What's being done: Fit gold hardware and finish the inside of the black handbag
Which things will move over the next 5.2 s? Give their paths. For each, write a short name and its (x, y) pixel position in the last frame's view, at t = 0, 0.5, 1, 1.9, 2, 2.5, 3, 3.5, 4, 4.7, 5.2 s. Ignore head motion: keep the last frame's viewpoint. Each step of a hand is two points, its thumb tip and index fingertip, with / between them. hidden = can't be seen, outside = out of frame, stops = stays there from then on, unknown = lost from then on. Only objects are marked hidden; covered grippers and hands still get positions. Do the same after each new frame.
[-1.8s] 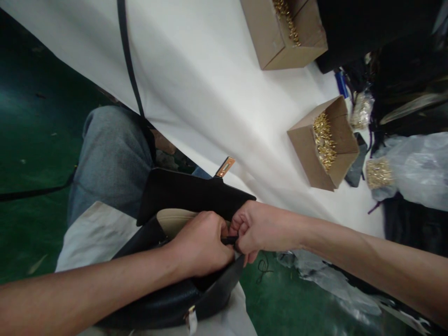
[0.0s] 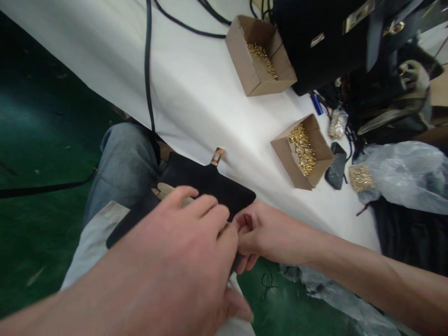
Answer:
black handbag: (193, 219) (223, 239) (215, 255) (206, 243) (204, 245) (217, 296) (207, 293) (208, 279) (206, 279) (205, 288) (207, 279)
left hand: (231, 253)/(227, 242) (240, 300)/(228, 309) unknown
right hand: (242, 253)/(232, 251) (251, 314)/(245, 303) outside (211, 285)/(214, 281) (208, 282)/(207, 282) outside (186, 248)/(192, 259) (178, 247)/(180, 258) (179, 248)/(176, 256) (177, 256)/(170, 262) (174, 271)/(169, 272)

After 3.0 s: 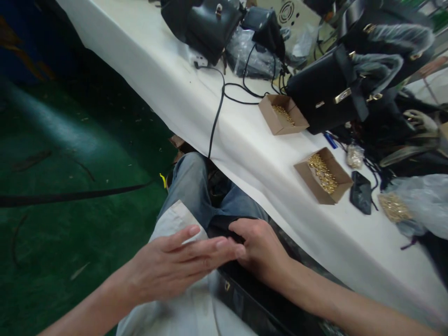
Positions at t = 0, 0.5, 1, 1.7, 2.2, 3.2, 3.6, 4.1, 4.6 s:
black handbag: (252, 275) (252, 265) (249, 267) (249, 274) (251, 265) (246, 265) (246, 262) (240, 268) (239, 270)
left hand: (202, 258)/(228, 254) (204, 251)/(222, 242) (205, 231)/(217, 216) (217, 256)/(206, 258) (208, 247)/(202, 252) (196, 242)/(203, 245) (204, 233)/(207, 240) (201, 234)/(200, 247) (203, 236)/(199, 253)
right hand: (232, 239)/(238, 247) (227, 237)/(228, 246) (226, 240)/(224, 245) (224, 248)/(220, 249) (228, 250)/(224, 251) (221, 237)/(210, 240) (215, 230)/(206, 233) (207, 235)/(206, 236) (208, 244)/(209, 248)

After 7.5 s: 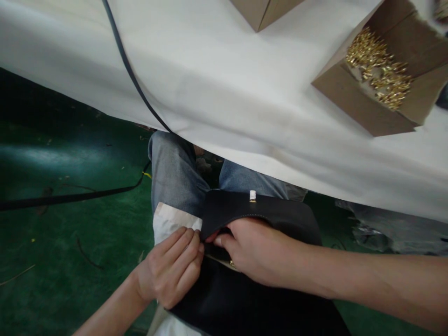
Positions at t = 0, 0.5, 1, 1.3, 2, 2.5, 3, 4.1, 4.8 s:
black handbag: (258, 261) (258, 261) (257, 261) (256, 261) (251, 262) (254, 263) (254, 262) (289, 289) (276, 277)
left hand: (199, 256)/(202, 254) (201, 254)/(203, 250) (200, 259)/(204, 251) (199, 255)/(203, 249) (200, 256)/(202, 249) (202, 258)/(203, 258) (206, 261)/(204, 261) (223, 258)/(238, 250) (214, 248)/(223, 253)
right hand: (206, 242)/(208, 231) (202, 241)/(204, 229) (203, 241)/(205, 229) (205, 232)/(203, 236) (198, 230)/(206, 224) (215, 236)/(222, 243) (220, 239)/(219, 243) (241, 255)/(249, 259) (226, 235)/(229, 227)

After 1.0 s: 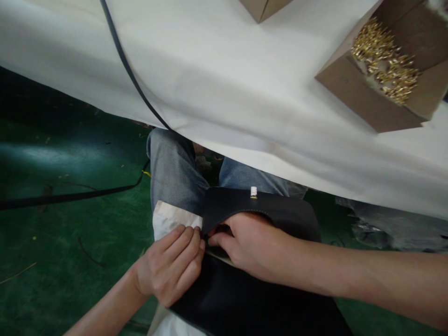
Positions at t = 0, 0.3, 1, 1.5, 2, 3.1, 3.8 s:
black handbag: (258, 259) (256, 260) (252, 260) (254, 261) (255, 260) (290, 287) (277, 275)
left hand: (200, 258)/(204, 250) (200, 253)/(204, 247) (201, 254)/(203, 247) (202, 256)/(203, 257) (206, 260)/(205, 259) (224, 257)/(239, 248) (215, 247)/(224, 251)
right hand: (204, 239)/(205, 227) (206, 230)/(204, 234) (198, 228)/(206, 222) (215, 234)/(223, 241) (220, 237)/(219, 241) (242, 253)/(250, 258) (227, 233)/(229, 225)

